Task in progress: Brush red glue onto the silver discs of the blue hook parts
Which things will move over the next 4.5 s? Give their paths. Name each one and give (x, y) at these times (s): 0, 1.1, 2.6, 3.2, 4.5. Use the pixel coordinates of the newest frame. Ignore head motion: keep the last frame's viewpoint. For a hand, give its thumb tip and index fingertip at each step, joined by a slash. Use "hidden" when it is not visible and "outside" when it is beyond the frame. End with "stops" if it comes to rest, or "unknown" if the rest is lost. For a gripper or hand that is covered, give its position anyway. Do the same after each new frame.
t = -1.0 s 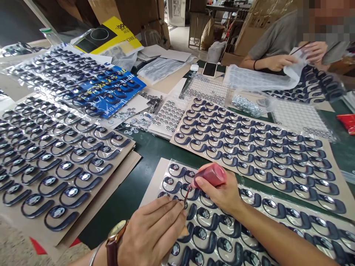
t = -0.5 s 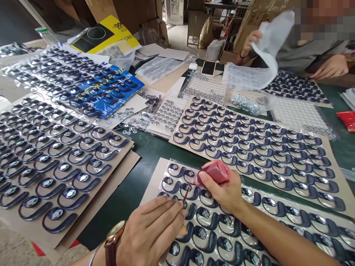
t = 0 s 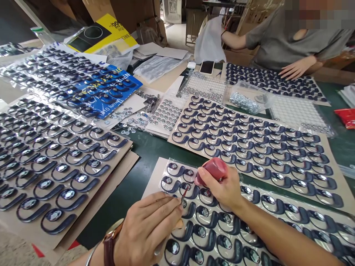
red glue squeeze bottle: (212, 171) (214, 180) (206, 189) (208, 187) (205, 207)
thin brush: (182, 199) (161, 196) (175, 219) (176, 218) (163, 212)
left hand: (174, 224)/(184, 214) (165, 197)/(175, 196) outside/(176, 243) (164, 259)/(176, 240) (155, 217)/(165, 215)
right hand: (200, 172)/(203, 175) (199, 188)/(202, 177) (193, 194)/(195, 188) (195, 190)/(198, 189) (188, 218)/(194, 200)

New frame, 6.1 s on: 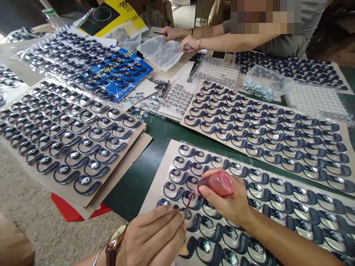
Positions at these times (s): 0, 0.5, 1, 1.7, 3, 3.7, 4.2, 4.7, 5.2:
red glue squeeze bottle: (216, 184) (216, 182) (216, 183) (219, 180) (218, 184) (226, 188) (214, 206) (215, 205) (216, 203)
thin brush: (187, 207) (187, 208) (187, 207) (187, 207) (184, 205) (179, 215) (180, 234) stops
left hand: (173, 261)/(186, 232) (174, 265)/(185, 231) (180, 256)/(186, 230) (172, 257)/(185, 227) (172, 223)/(182, 218) (167, 239)/(178, 231) outside/(179, 259) outside/(180, 261) outside/(179, 260)
right hand: (202, 191)/(205, 182) (203, 189)/(206, 180) (201, 190)/(204, 182) (205, 184)/(209, 179) (204, 188)/(205, 185) (210, 196)/(210, 188) (200, 213)/(202, 201) (200, 210)/(203, 201) (201, 207)/(204, 199)

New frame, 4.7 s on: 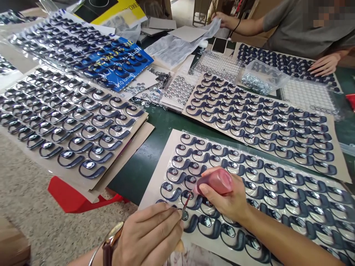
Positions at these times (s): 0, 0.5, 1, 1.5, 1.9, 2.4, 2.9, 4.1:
red glue squeeze bottle: (215, 183) (216, 181) (218, 181) (219, 183) (217, 185) (213, 213) (222, 206) (213, 210)
thin brush: (185, 207) (185, 207) (184, 207) (182, 207) (181, 205) (168, 204) (171, 240) (174, 242)
left hand: (170, 263)/(184, 230) (172, 254)/(183, 228) (178, 238)/(183, 226) (170, 229)/(180, 221) (171, 221)/(181, 217) (164, 206)/(173, 205) outside/(170, 256) outside/(174, 265)
right hand: (202, 187)/(204, 180) (203, 185)/(205, 178) (204, 183)/(206, 182) (205, 185)/(206, 181) (203, 189)/(205, 185) (194, 225)/(199, 195) (205, 209)/(207, 199) (198, 215)/(201, 208)

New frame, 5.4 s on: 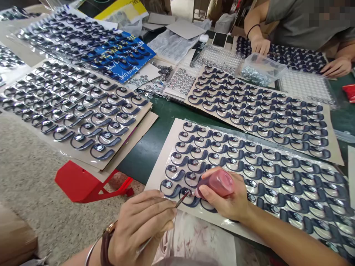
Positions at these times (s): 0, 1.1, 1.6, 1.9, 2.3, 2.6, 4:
red glue squeeze bottle: (216, 183) (248, 187) (242, 191) (245, 191) (247, 190) (248, 189) (295, 177)
thin brush: (178, 204) (205, 212) (210, 209) (211, 208) (211, 207) (211, 207) (204, 198)
left hand: (166, 222)/(178, 217) (195, 257)/(203, 232) (207, 252)/(211, 229) (205, 245)/(209, 227) (205, 241)/(209, 227) (202, 240)/(207, 226) (194, 207)/(207, 208)
right hand: (202, 187)/(205, 184) (234, 191)/(235, 182) (227, 197)/(230, 189) (229, 194)/(234, 186) (232, 192)/(238, 187) (232, 191)/(234, 189) (282, 186)/(271, 172)

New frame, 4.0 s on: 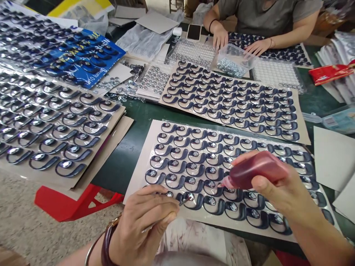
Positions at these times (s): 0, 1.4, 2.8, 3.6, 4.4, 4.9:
red glue squeeze bottle: (256, 170) (217, 164) (215, 170) (217, 150) (217, 149) (216, 147)
thin brush: (177, 202) (188, 187) (183, 182) (188, 168) stops
left hand: (168, 215)/(179, 213) (181, 213)/(186, 205) (171, 195)/(182, 193) (184, 193)/(189, 181) (183, 195)/(190, 186) (181, 196)/(190, 186)
right hand: (245, 181)/(237, 167) (204, 168)/(208, 168) (201, 176)/(207, 170) (206, 154)/(208, 147) (205, 153)/(207, 147) (204, 151)/(206, 147)

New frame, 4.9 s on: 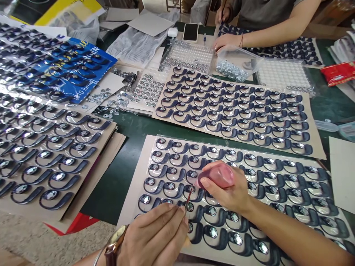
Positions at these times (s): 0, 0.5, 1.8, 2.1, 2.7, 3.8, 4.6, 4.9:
red glue squeeze bottle: (216, 176) (219, 177) (216, 162) (217, 163) (219, 160) (219, 166) (217, 164) (224, 144)
thin brush: (187, 203) (186, 203) (190, 185) (191, 185) (191, 184) (174, 179) (168, 176) (183, 176)
left hand: (175, 248)/(187, 226) (174, 248)/(187, 223) (184, 220)/(193, 204) (186, 218)/(193, 204) (182, 225)/(192, 204) (172, 185)/(180, 182) (171, 175)/(181, 174) (174, 186)/(185, 182)
right hand: (203, 180)/(205, 174) (207, 181)/(207, 177) (203, 168)/(206, 161) (204, 166)/(206, 160) (206, 163)/(208, 158) (204, 171)/(210, 166) (201, 171)/(206, 164) (211, 152)/(213, 147)

